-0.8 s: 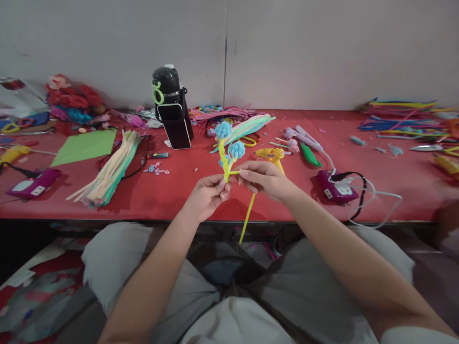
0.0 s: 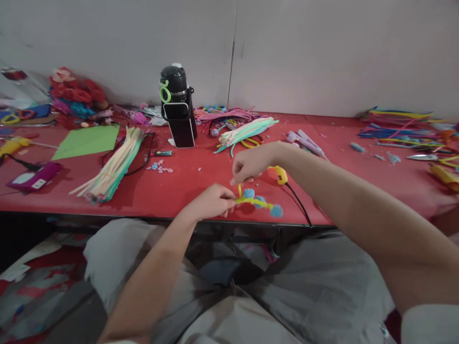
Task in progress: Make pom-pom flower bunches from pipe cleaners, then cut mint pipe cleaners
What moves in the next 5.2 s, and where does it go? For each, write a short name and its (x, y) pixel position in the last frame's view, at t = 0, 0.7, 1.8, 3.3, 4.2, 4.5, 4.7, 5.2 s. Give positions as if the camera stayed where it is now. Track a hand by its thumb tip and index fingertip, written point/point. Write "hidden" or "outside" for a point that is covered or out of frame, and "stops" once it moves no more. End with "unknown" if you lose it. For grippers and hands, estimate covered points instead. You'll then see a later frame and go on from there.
blue pom-pom flower bunch with yellow stem: (255, 202) (250, 168) (251, 164) (243, 155) (238, 170) (225, 169) (226, 161) (222, 160)
left hand: (236, 204)/(234, 212) (235, 196)/(236, 196) (234, 187)/(232, 187) (236, 183)/(238, 171) (244, 183)/(239, 181) (241, 180)/(235, 186) (237, 175)/(229, 185) (236, 174)/(230, 183)

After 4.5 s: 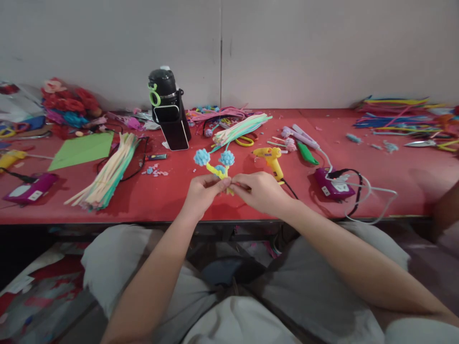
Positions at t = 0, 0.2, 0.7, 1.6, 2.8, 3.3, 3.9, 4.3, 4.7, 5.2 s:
blue pom-pom flower bunch with yellow stem: (217, 169) (217, 162) (213, 161) (216, 161) (212, 162) (214, 160) (211, 166) (210, 172) (211, 169) (214, 167)
left hand: (233, 180)/(228, 186) (228, 175)/(222, 186) (228, 174)/(223, 183) (230, 176)/(227, 181) (227, 172)/(223, 180) (222, 172)/(214, 166) (217, 171)/(214, 163) (214, 173)/(212, 170) (217, 173)/(217, 167) (210, 174)/(214, 167)
right hand: (233, 186)/(233, 190) (229, 180)/(234, 190) (230, 188)/(234, 193) (232, 189)/(238, 192) (235, 188)/(234, 190) (232, 185)/(233, 193) (234, 189)/(232, 193) (233, 184)/(235, 191) (235, 182)/(234, 188) (237, 177)/(240, 186)

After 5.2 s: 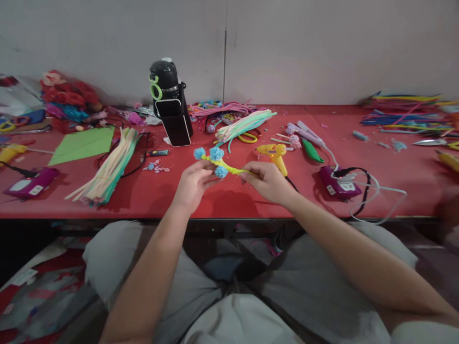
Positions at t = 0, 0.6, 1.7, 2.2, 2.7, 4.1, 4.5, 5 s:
blue pom-pom flower bunch with yellow stem: (217, 163) (220, 163) (211, 167) (211, 167) (212, 167) (226, 184) (235, 196) (239, 203)
left hand: (213, 171)/(217, 163) (218, 166)/(218, 163) (219, 164)/(211, 165) (220, 166)/(213, 165) (220, 165)/(218, 165) (230, 185)/(230, 190) (228, 197)/(231, 202) (236, 204)/(232, 208)
right hand: (241, 174)/(243, 183) (237, 179)/(242, 184) (243, 180)/(235, 180) (240, 178)/(236, 180) (237, 179)/(243, 188) (249, 184)/(241, 185) (246, 192)/(241, 198) (250, 203)/(243, 208)

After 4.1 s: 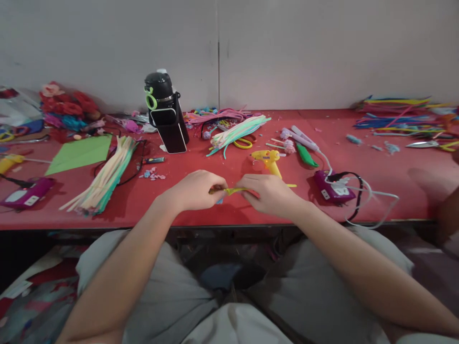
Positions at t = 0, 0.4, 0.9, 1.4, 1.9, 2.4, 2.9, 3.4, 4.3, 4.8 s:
blue pom-pom flower bunch with yellow stem: (221, 192) (230, 204) (233, 211) (228, 206) (235, 200) (234, 172) (233, 182) (240, 182) (240, 188) (234, 177)
left hand: (224, 192)/(225, 197) (223, 204)/(227, 210) (231, 212)/(227, 216) (236, 208)/(230, 213) (233, 206)/(236, 209) (237, 177)/(239, 181) (226, 182)/(227, 189) (239, 183)/(242, 186) (241, 189)/(245, 192) (229, 177)/(233, 180)
right hand: (243, 191)/(235, 192) (241, 200)/(236, 205) (245, 211)/(238, 215) (239, 194)/(246, 198) (241, 195)/(246, 198) (239, 180)/(247, 190) (240, 193)/(237, 196) (247, 181)/(246, 187) (250, 179)/(247, 184) (242, 188)/(239, 191)

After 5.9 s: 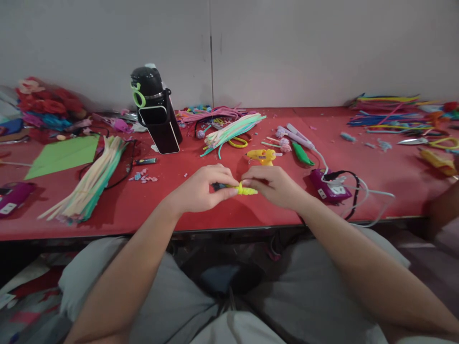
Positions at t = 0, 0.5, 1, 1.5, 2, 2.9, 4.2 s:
blue pom-pom flower bunch with yellow stem: (235, 189) (229, 179) (231, 177) (231, 188) (227, 173) (229, 175) (225, 184)
left hand: (238, 191)/(242, 194) (229, 181)/(229, 185) (233, 178)/(236, 181) (226, 187)/(231, 192) (227, 175)/(229, 176) (229, 178)/(231, 179) (233, 185)/(232, 190)
right hand: (243, 182)/(241, 187) (240, 189)/(236, 194) (239, 184)/(241, 194) (243, 186)/(240, 190) (237, 190)/(236, 199) (231, 186)/(236, 201) (240, 193)/(229, 184)

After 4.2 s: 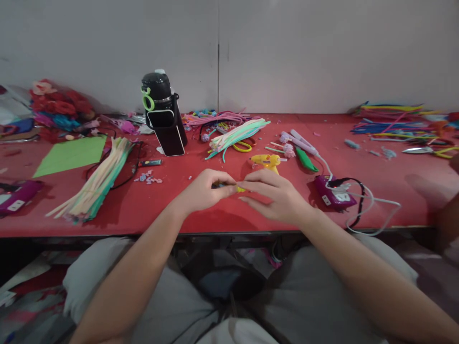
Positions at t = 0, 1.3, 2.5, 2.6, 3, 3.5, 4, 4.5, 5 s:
blue pom-pom flower bunch with yellow stem: (231, 187) (232, 182) (171, 169) (171, 168) (173, 166) (188, 165) (184, 164) (202, 171) (223, 182)
yellow pipe cleaner: hidden hidden hidden hidden (208, 92) (184, 66) (194, 35) (264, 209) (274, 208)
bundle of mint and pastel pipe cleaners: (237, 135) (237, 135) (237, 135) (237, 135) (218, 124) (202, 118) (204, 143) (207, 145) (207, 145)
left hand: (239, 188)/(237, 193) (238, 182)/(239, 184) (169, 171)/(172, 177) (168, 171)/(171, 178) (171, 169)/(176, 174) (184, 168)/(187, 168) (180, 167)/(184, 169) (206, 170)/(207, 179) (230, 172)/(230, 184)
right hand: (246, 196)/(235, 187) (242, 174)/(245, 184) unknown

